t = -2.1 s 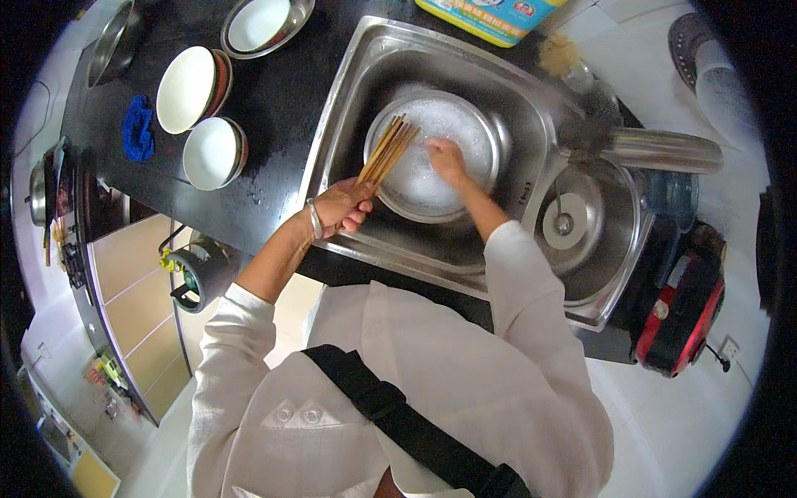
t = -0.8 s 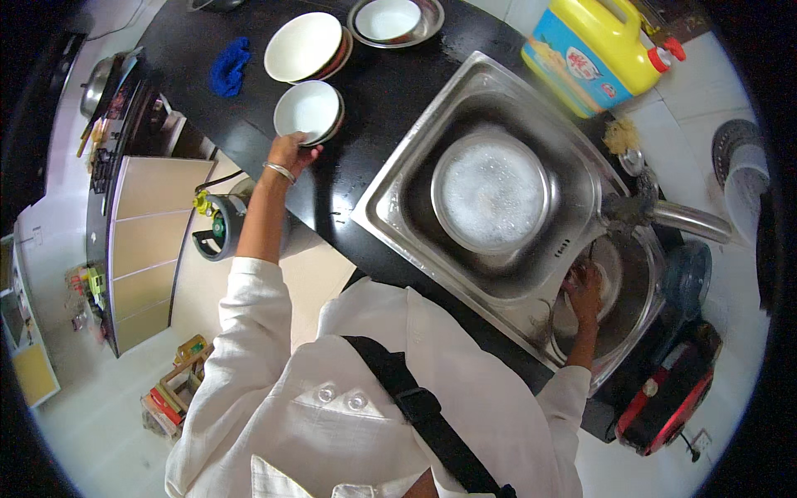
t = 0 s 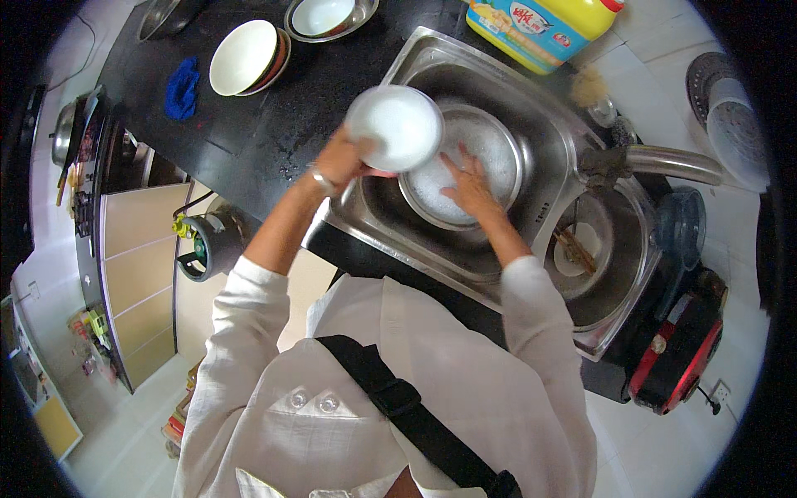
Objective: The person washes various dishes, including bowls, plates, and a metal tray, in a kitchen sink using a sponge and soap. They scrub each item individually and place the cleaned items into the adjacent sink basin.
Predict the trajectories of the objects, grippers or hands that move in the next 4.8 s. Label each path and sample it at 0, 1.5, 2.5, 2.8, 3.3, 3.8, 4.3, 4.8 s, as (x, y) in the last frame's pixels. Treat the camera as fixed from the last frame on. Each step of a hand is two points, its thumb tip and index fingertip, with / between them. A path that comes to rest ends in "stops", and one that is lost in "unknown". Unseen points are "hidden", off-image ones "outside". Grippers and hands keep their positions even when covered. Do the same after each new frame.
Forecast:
small white bowl with red flowers: (395, 127) (473, 148) stops
small white bowl with red flowers: (398, 167) (431, 167) (438, 158) (440, 176) (442, 180) (434, 181) (444, 172) (443, 167)
left hand: (383, 142)/(385, 125) (440, 159)/(423, 150) (443, 155)/(429, 145) (439, 156)/(437, 153) (442, 161)/(439, 148) (435, 162)/(436, 151) (441, 169)/(434, 154) (426, 166)/(421, 125)
right hand: (445, 186)/(449, 158) (428, 193)/(425, 182) (430, 178)/(427, 165) (451, 191)/(447, 181) (449, 195)/(449, 182) (446, 198)/(442, 193) (449, 201)/(446, 186) (458, 171)/(460, 149)

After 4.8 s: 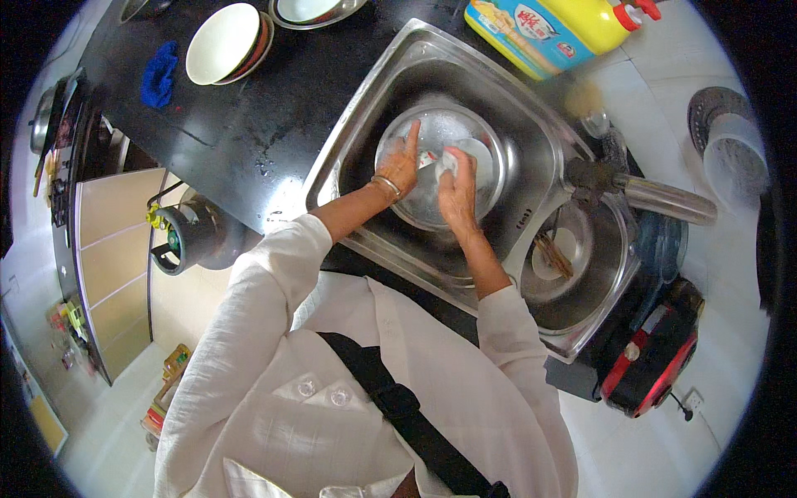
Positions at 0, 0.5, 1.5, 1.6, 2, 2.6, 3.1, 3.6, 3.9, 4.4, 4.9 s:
small white bowl with red flowers: (474, 162) (474, 162) (474, 162) (474, 162) (474, 162) (474, 162) (474, 162) (474, 162) (474, 162) (455, 166) (445, 156)
small white bowl with red flowers: (430, 167) (429, 159) (423, 179) (425, 175) (435, 155) (439, 187) (427, 182) (476, 212) (580, 263) (577, 247) (585, 235)
left hand: (412, 163)/(411, 121) (410, 151)/(404, 103) (418, 163)/(444, 132) (425, 155)/(441, 122) (421, 160)/(419, 148) (440, 161)/(436, 158) (408, 172)/(425, 162) (453, 216)/(489, 207) (444, 167)/(432, 124) (428, 168)/(418, 145) (431, 157)/(409, 139)
right hand: (445, 173)/(450, 151) (440, 156)/(443, 147) (440, 164)/(439, 152) (441, 159)/(439, 145) (447, 169)/(455, 164) (462, 193)/(468, 188) (429, 201)/(429, 188) (497, 217)/(509, 192) (587, 274)/(597, 265) (584, 258)/(589, 254) (577, 229)/(593, 222)

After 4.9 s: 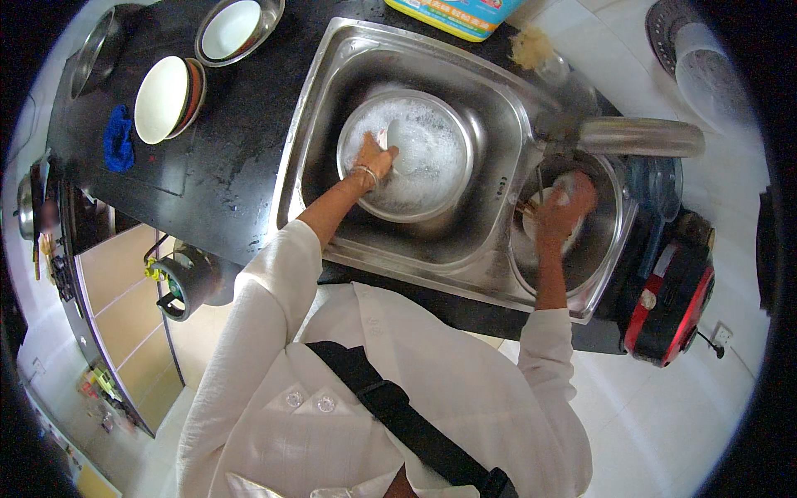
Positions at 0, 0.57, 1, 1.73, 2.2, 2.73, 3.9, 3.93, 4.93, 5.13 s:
small white bowl with red flowers: (401, 146) (395, 144) (390, 154) (396, 161) (392, 164) (406, 161) (401, 153) (405, 149) (403, 142) (406, 153)
left hand: (394, 148)/(369, 135) (398, 141)/(367, 126) (393, 131)/(367, 130) (396, 152)/(389, 149) (388, 150)/(384, 149) (377, 151)/(376, 127) (378, 146)/(371, 110) (379, 148)/(369, 112) (387, 145)/(386, 117) (390, 159)/(382, 143)
right hand: (559, 185)/(575, 174) (405, 182)/(406, 171) (386, 178)/(385, 175) (403, 180)/(408, 180) (391, 184)/(391, 166) (427, 150)/(429, 145) (408, 146)/(413, 144) (407, 150)/(412, 147) (400, 197)/(415, 175) (417, 170)/(431, 167)

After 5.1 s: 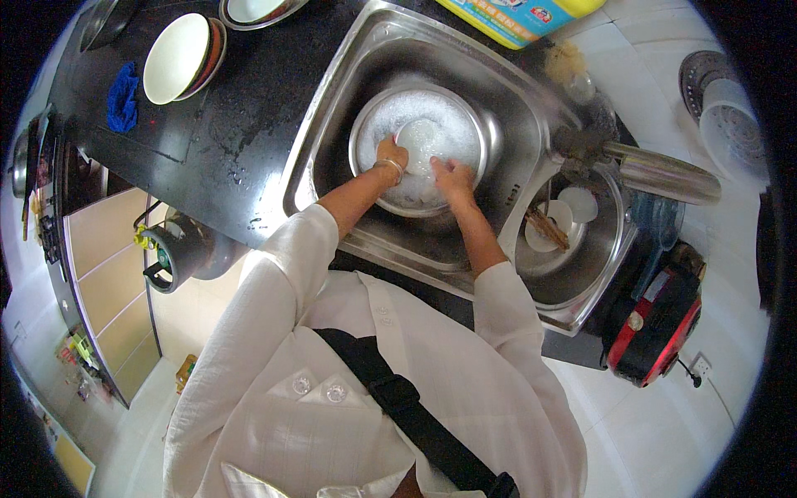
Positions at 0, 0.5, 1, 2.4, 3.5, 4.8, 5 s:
small white bowl with red flowers: (421, 146) (432, 163) (591, 233) (581, 213) stops
small white bowl with red flowers: (255, 9) (255, 9) (255, 9) (255, 9) (338, 3) (402, 131) (405, 152)
shallow stainless steel dish: (264, 11) (264, 11) (264, 11) (290, 2) (302, 28) stops
left hand: (403, 149)/(396, 132) (430, 174)/(437, 161) (405, 156)/(413, 153) (301, 35)/(300, 29) (312, 19)/outside (412, 120)/(392, 119) (412, 121)/(397, 127)
right hand: (429, 164)/(443, 163) (463, 180)/(471, 152) (589, 245)/(608, 235) (587, 227)/(600, 223) (413, 167)/(414, 145) (401, 157)/(396, 149) (412, 170)/(409, 161)

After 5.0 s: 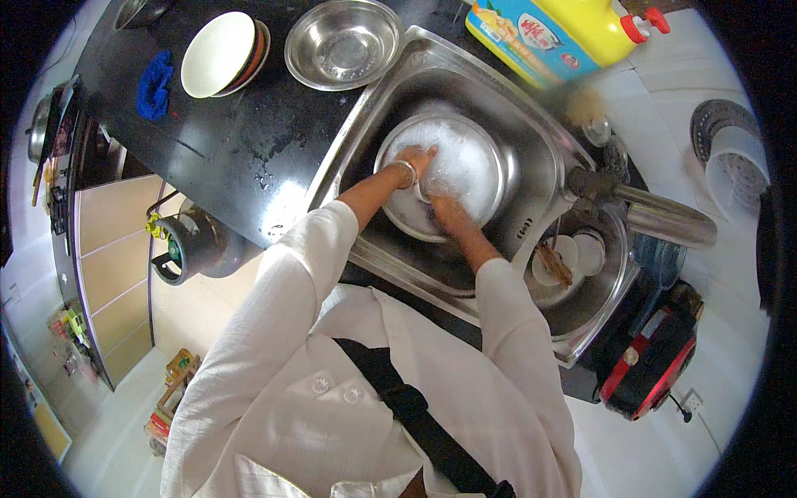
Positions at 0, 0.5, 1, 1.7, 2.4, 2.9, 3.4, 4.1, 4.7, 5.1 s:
small white bowl with red flowers: (426, 178) (428, 182) (433, 174) (433, 172) (422, 191) (431, 175) (430, 158) (428, 163) (427, 171) (421, 170)
left hand: (435, 149)/(420, 153) (430, 156)/(423, 159) (418, 172)/(417, 158) (426, 170)/(433, 130) (422, 173)/(435, 150) (416, 165)/(428, 148) (416, 161)/(417, 150) (418, 162)/(411, 155) (431, 149)/(411, 157) (430, 149)/(415, 156)
right hand: (430, 196)/(428, 187) (433, 194)/(429, 184) (448, 196)/(445, 183) (442, 172)/(433, 151) (438, 175)/(436, 162) (436, 178)/(438, 174) (437, 174)/(431, 182) (455, 169)/(461, 172) (424, 176)/(423, 175) (420, 183)/(417, 180)

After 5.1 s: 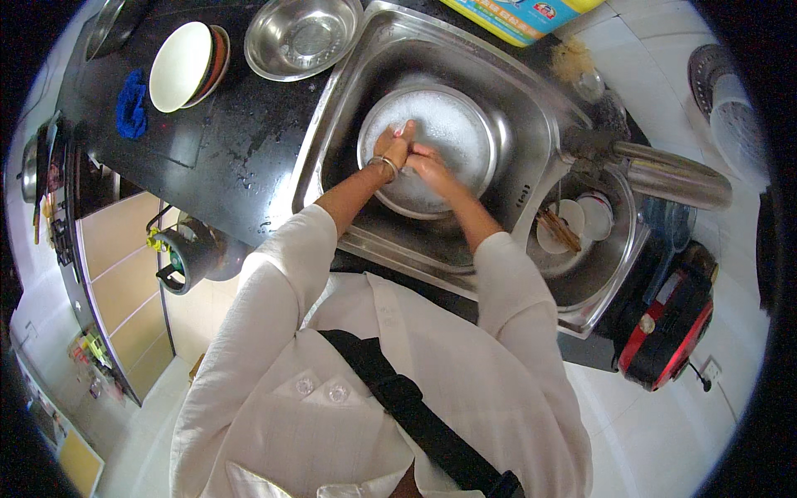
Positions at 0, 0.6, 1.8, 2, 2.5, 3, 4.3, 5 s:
small white bowl with red flowers: (407, 147) (429, 144) (567, 269) (562, 268) (557, 258) (561, 271) stops
shallow stainless steel dish: (304, 35) (304, 35) (303, 31) (309, 28) (311, 26) (415, 125) (428, 138) (420, 138)
left hand: (414, 124)/(401, 133) (413, 149)/(412, 143) (323, 73)/(323, 77) (314, 61)/(316, 57) (314, 71)/(321, 57) (380, 141)/(398, 94) (401, 144)/(399, 105) (395, 125)/(407, 101)
right hand: (410, 161)/(407, 158) (446, 156)/(452, 153) (576, 276)/(580, 275) (568, 269)/(570, 269) (560, 276)/(567, 273) (507, 204)/(509, 204) (406, 182)/(402, 153) (428, 171)/(424, 164)

